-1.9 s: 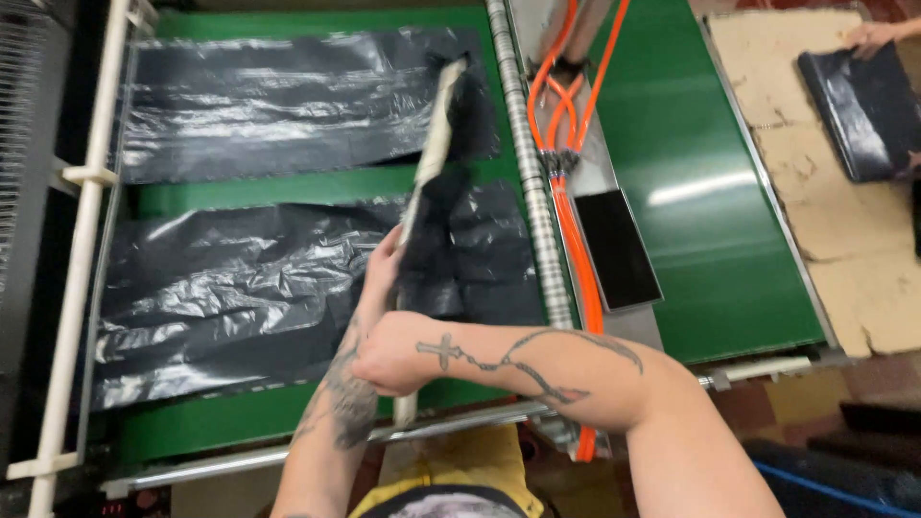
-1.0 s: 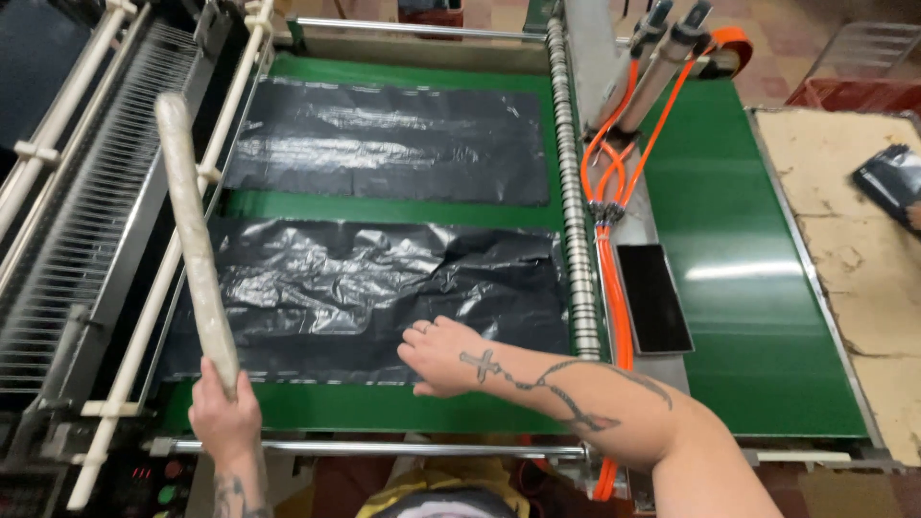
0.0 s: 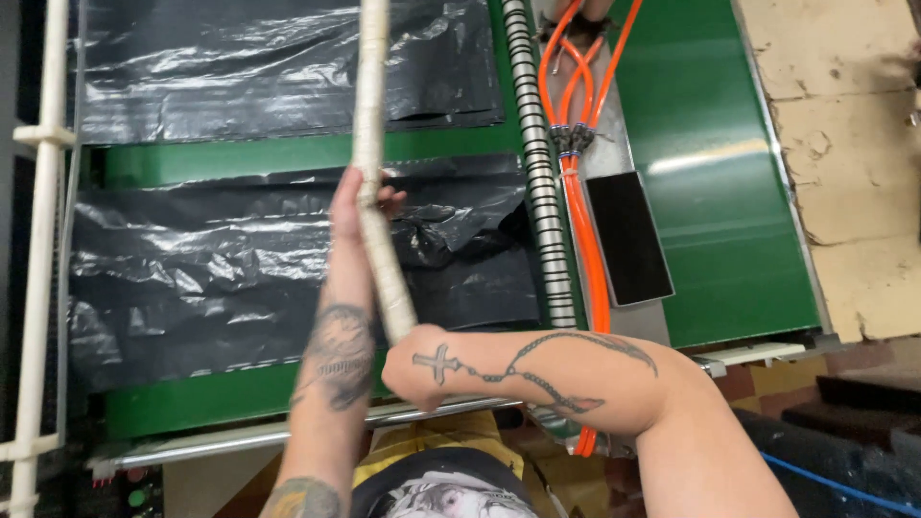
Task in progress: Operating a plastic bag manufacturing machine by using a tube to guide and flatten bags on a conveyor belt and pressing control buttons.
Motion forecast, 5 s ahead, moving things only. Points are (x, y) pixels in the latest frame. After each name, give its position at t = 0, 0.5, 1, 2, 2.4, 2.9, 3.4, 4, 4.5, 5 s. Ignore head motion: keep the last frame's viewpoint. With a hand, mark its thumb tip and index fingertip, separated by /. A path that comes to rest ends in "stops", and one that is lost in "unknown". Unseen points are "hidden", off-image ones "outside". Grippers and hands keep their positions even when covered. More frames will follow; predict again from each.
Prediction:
long white wrapped tube: (368, 180) (170, 351) (145, 246) (235, 286) (56, 329) (327, 207) (269, 300) (120, 345) (330, 207) (342, 268)
stack of black plastic bags: (302, 273) (308, 276) (299, 270) (299, 270) (299, 270) (299, 270) (304, 266) (306, 302) stops
left hand: (350, 166)/(379, 168) (209, 428)/(165, 406) (167, 276)/(128, 259) (238, 361)/(210, 328) (116, 360)/(58, 346) (334, 196)/(328, 177) (274, 312)/(249, 283) (172, 380)/(121, 371) (334, 206)/(315, 179) (337, 306)/(322, 266)
right hand: (420, 397)/(421, 387) (470, 303)/(485, 246) (350, 406)/(332, 380) (422, 324)/(436, 311) (310, 380)/(325, 343) (327, 327)/(353, 285) (471, 286)/(469, 297) (407, 359)/(400, 369) (381, 270)/(421, 248) (416, 389)/(430, 352)

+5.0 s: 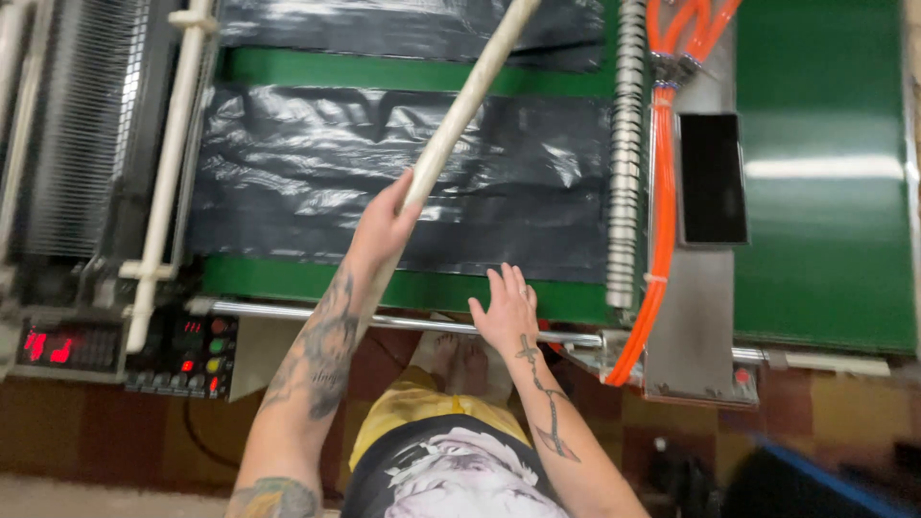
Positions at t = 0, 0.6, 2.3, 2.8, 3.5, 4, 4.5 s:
long white wrapped tube: (427, 173) (197, 166) outside outside (62, 389) (268, 289) (196, 170)
left hand: (418, 206)/(410, 169) (231, 214)/(197, 194) outside outside (106, 481)/(74, 456) (292, 342)/(261, 318) (225, 216)/(187, 194)
right hand: (472, 303)/(491, 273) (384, 279)/(398, 242) unknown

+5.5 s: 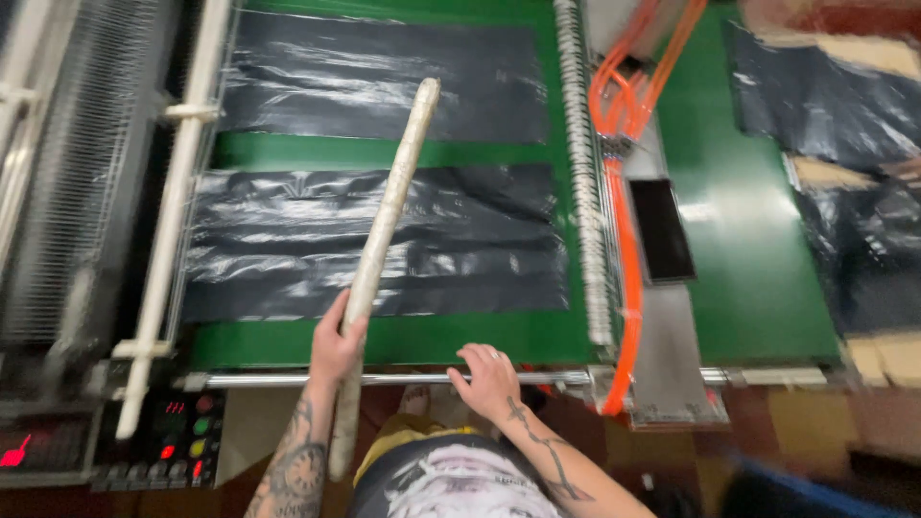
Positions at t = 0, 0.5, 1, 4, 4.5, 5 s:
long white wrapped tube: (368, 273) (225, 280) (125, 291) hidden hidden (128, 349)
left hand: (364, 321)/(348, 292) (287, 433)/(239, 388) outside/(132, 504) (253, 419)/(239, 409) (249, 441)/(229, 426) (220, 428)/(212, 390)
right hand: (450, 372)/(458, 356) (363, 457)/(371, 451) (249, 364)/(261, 369) unknown

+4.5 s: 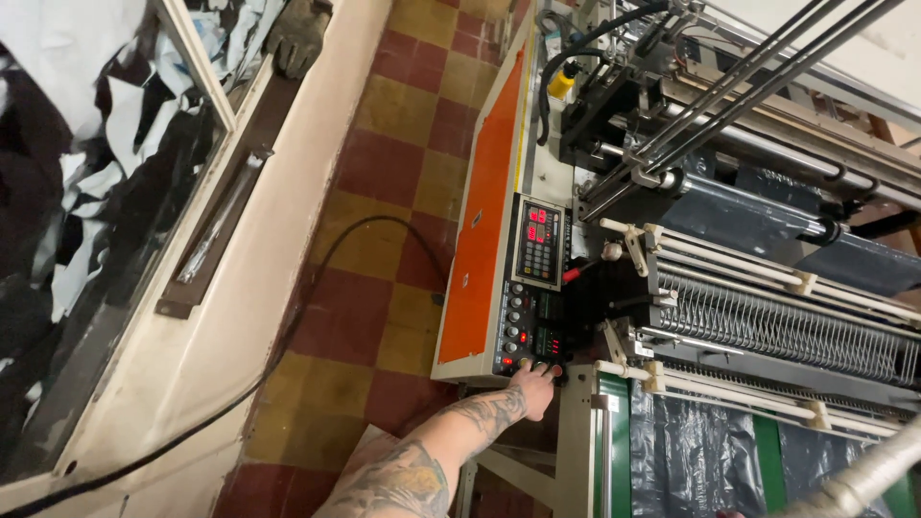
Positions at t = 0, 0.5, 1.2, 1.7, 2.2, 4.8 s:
long white wrapped tube: hidden (787, 477) (659, 492) (714, 503) (799, 509) outside
left hand: (539, 412)/(547, 390) outside/(706, 500) (641, 501)/(665, 489) (657, 517)/(681, 490) outside/(797, 509) outside

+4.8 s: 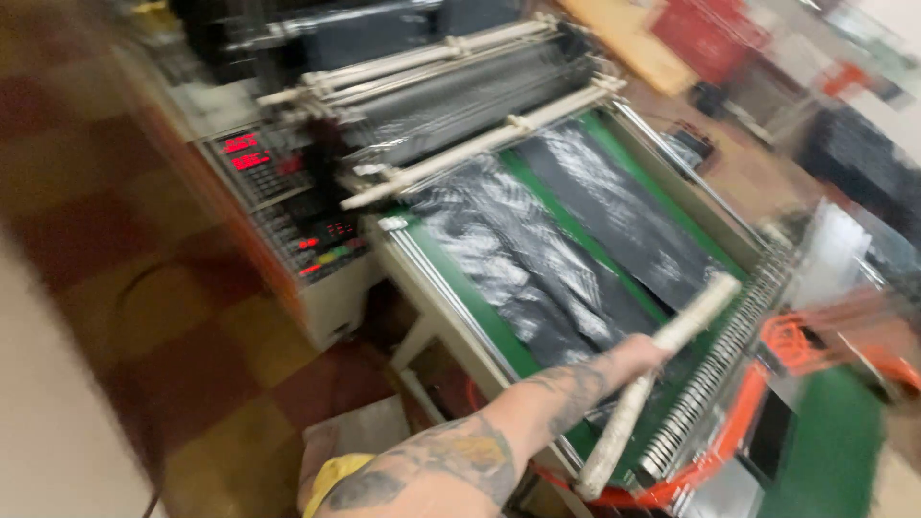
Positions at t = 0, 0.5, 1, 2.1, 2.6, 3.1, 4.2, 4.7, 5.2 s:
long white wrapped tube: (652, 367) (486, 205) (445, 177) (476, 259) (431, 172) (621, 313) (453, 259) (335, 276) (197, 281)
left hand: (674, 358)/(656, 352) (480, 237)/(479, 213) (448, 194)/(443, 174) (469, 274)/(479, 254) (424, 199)/(422, 165) (618, 318)/(617, 309) (415, 311)/(419, 278) (272, 368)/(275, 336) (189, 336)/(180, 305)

